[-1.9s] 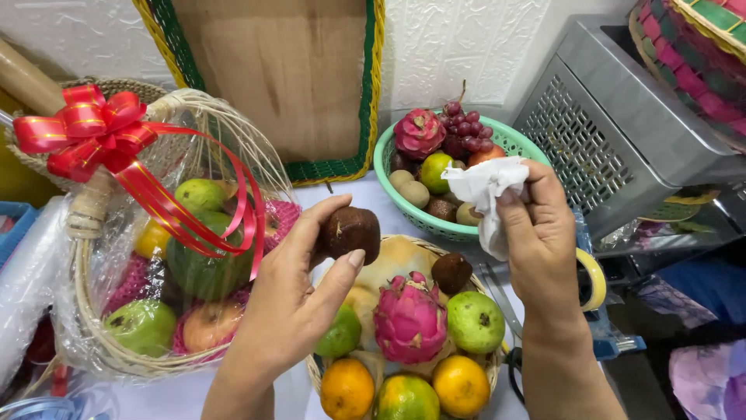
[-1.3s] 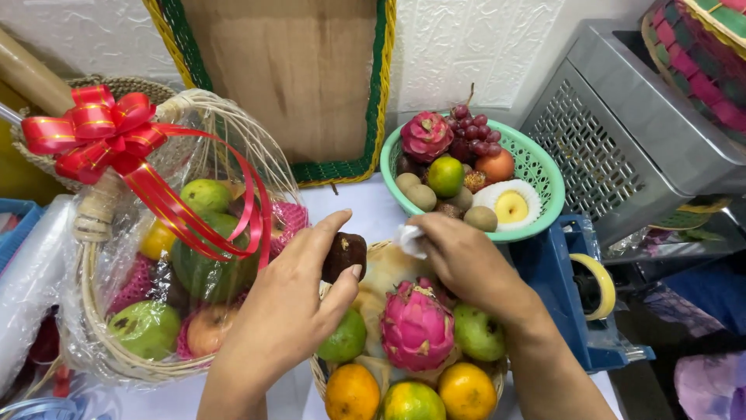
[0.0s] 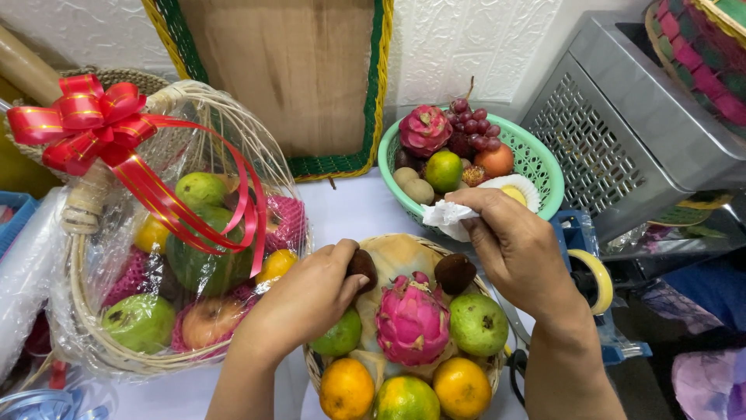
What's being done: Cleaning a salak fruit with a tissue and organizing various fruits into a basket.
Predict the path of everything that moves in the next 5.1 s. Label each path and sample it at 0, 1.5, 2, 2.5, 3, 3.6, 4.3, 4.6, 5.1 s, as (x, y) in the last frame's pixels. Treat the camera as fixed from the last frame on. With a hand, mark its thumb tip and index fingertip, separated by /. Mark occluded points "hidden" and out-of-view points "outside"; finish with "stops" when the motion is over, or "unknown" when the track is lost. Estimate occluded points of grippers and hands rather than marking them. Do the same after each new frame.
brown salak fruit: (360, 270) (350, 267) (349, 277) (349, 279) (347, 278) stops
crumpled white tissue: (449, 216) (448, 217) (450, 216) (448, 216) (516, 176) (527, 170) hidden hidden hidden
left hand: (365, 281)/(347, 274) (351, 275)/(335, 270) (340, 288)/(347, 269) (340, 288)/(344, 274) (341, 289)/(341, 274) (361, 277)/(368, 223) (327, 306)/(325, 247) (324, 314)/(315, 253) (323, 303)/(318, 242)
right hand: (473, 219)/(452, 198) (474, 218)/(454, 199) (473, 217)/(454, 199) (472, 218)/(452, 200) (539, 177)/(533, 162) (557, 177)/(530, 154) (407, 134)/(415, 135) (398, 145)/(404, 152) (420, 123)/(423, 101)

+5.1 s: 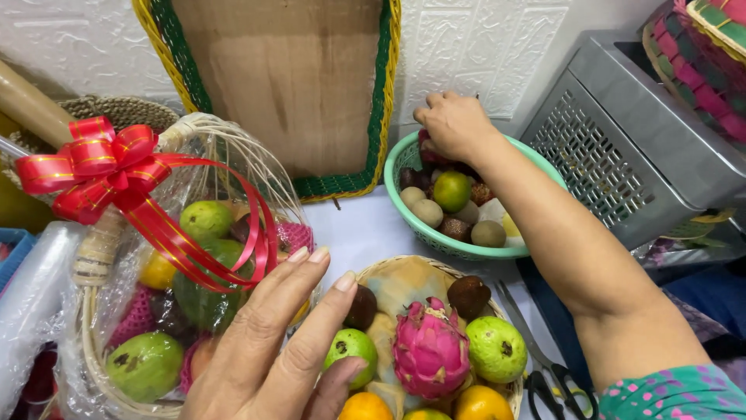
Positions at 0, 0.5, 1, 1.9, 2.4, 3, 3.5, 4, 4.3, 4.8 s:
crumpled white tissue: hidden hidden (478, 154) (544, 140) (554, 157) (493, 104) (488, 105) (483, 105) (500, 96) (521, 80)
pink dragon fruit: (436, 145) (466, 145) (475, 164) (523, 150) (543, 171) (546, 161) stops
bunch of red grapes: (487, 147) (487, 147) (487, 147) (487, 147) (487, 147) (487, 147) (470, 145) (475, 145) (477, 143) (479, 131)
right hand: (424, 142)/(427, 120) (458, 134)/(456, 121) (499, 162)/(471, 154) (519, 169)/(522, 122) (527, 179)/(546, 144) (495, 118)/(490, 115) (476, 119)/(486, 128) (472, 112)/(479, 106) (484, 103)/(498, 94) (501, 82)/(512, 82)

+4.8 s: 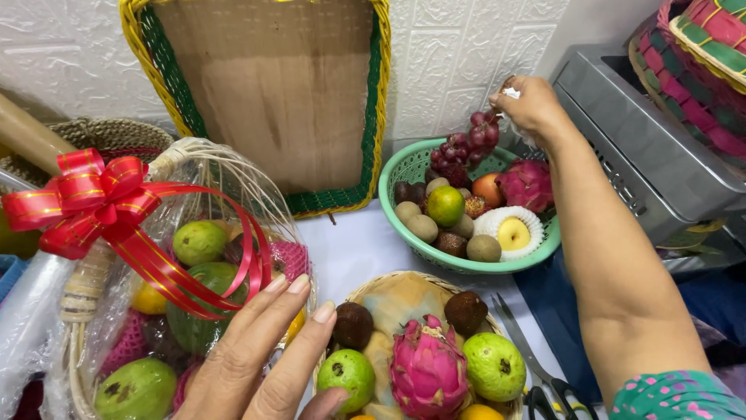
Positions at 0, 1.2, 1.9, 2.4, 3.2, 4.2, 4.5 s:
crumpled white tissue: (511, 93) (511, 102) (524, 111) (474, 125) (479, 165) (482, 182) (489, 175)
green citrus fruit: (445, 205) (445, 205) (445, 205) (445, 205) (469, 181) (474, 200) (478, 199)
right hand: (490, 95)/(501, 94) (492, 103)/(510, 96) (508, 114)/(523, 117) (463, 136)/(469, 124) (474, 208)/(454, 162) (479, 221)/(465, 176) (477, 205)/(472, 177)

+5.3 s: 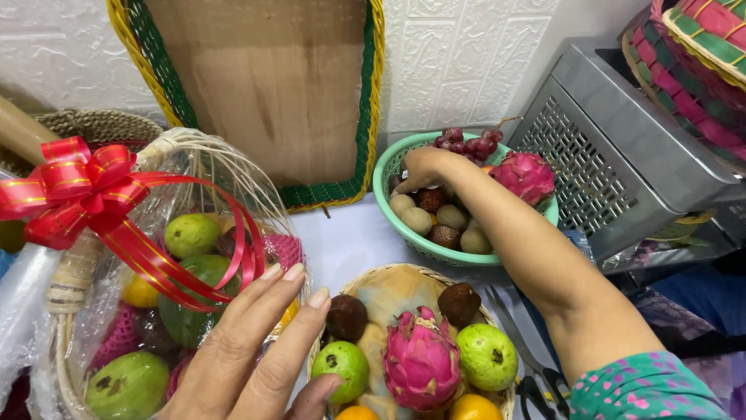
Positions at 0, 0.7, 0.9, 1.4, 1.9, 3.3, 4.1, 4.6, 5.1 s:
crumpled white tissue: (462, 197) (445, 222) (444, 222) (445, 218) (446, 215) (449, 222) (475, 234) (502, 179) (525, 193)
brown salak fruit: (444, 237) (444, 237) (444, 237) (444, 237) (444, 237) (440, 233) (444, 265) (390, 266) (388, 264)
left hand: (337, 369)/(321, 299) (349, 355)/(338, 296) (353, 352)/(342, 293) (355, 348)/(347, 290) (357, 349)/(346, 293) (363, 348)/(353, 292) (412, 308)/(389, 238) (376, 280)/(373, 226) (365, 266)/(401, 247)
right hand: (392, 197)/(414, 182) (452, 249)/(448, 225) (450, 247)/(441, 225) (449, 245)/(448, 228) (449, 239)/(445, 218) (450, 245)/(441, 221) (464, 275)/(423, 231) (505, 202)/(473, 127) (525, 220)/(546, 138)

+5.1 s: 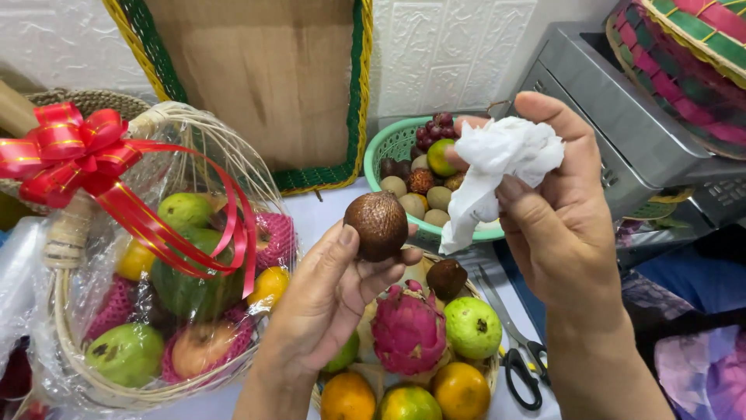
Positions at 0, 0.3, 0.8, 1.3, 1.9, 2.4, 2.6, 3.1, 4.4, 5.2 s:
crumpled white tissue: (504, 157) (470, 195) (420, 229) (447, 229) (427, 236) (457, 211) (414, 227) (416, 228) (459, 203) (412, 235)
brown salak fruit: (375, 225) (376, 220) (374, 218) (392, 232) (384, 234) (380, 238) stops
left hand: (355, 232)/(390, 218) (348, 220)/(403, 215) (351, 220)/(397, 203) (372, 235)/(404, 228) (388, 242)/(379, 206) (372, 235)/(384, 206) (381, 240)/(383, 203) (379, 238)/(385, 218) (369, 232)/(378, 209) (394, 254)/(382, 211)
right hand: (503, 181)/(523, 106) (466, 213)/(488, 165) (431, 241)/(424, 207) (441, 241)/(446, 209) (448, 250)/(415, 216) (453, 226)/(473, 194) (444, 250)/(414, 210) (439, 252)/(412, 216) (466, 210)/(470, 174) (436, 253)/(410, 216)

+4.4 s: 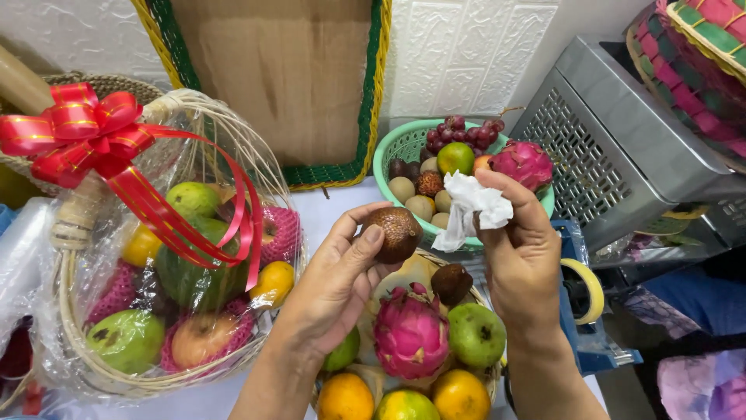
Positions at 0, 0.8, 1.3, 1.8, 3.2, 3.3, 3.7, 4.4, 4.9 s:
crumpled white tissue: (472, 207) (423, 236) (465, 214) (462, 212) (453, 225) (429, 233) (449, 214) (421, 231) (407, 241)
brown salak fruit: (392, 234) (389, 238) (402, 242) (403, 246) (397, 233) (400, 237) (401, 239) (401, 246) (390, 234)
left hand: (379, 231)/(389, 208) (404, 254)/(393, 211) (405, 258)/(404, 203) (412, 264)/(402, 217) (375, 225)/(398, 216) (383, 230)/(403, 221) (387, 235)/(392, 224) (392, 234)/(408, 226) (371, 225)/(390, 198)
right hand: (480, 214)/(484, 177) (447, 257)/(423, 217) (473, 216)/(461, 191) (473, 213)/(468, 180) (462, 231)/(458, 205) (461, 249)/(433, 216) (455, 218)/(442, 195) (458, 240)/(422, 214) (426, 247)/(411, 223)

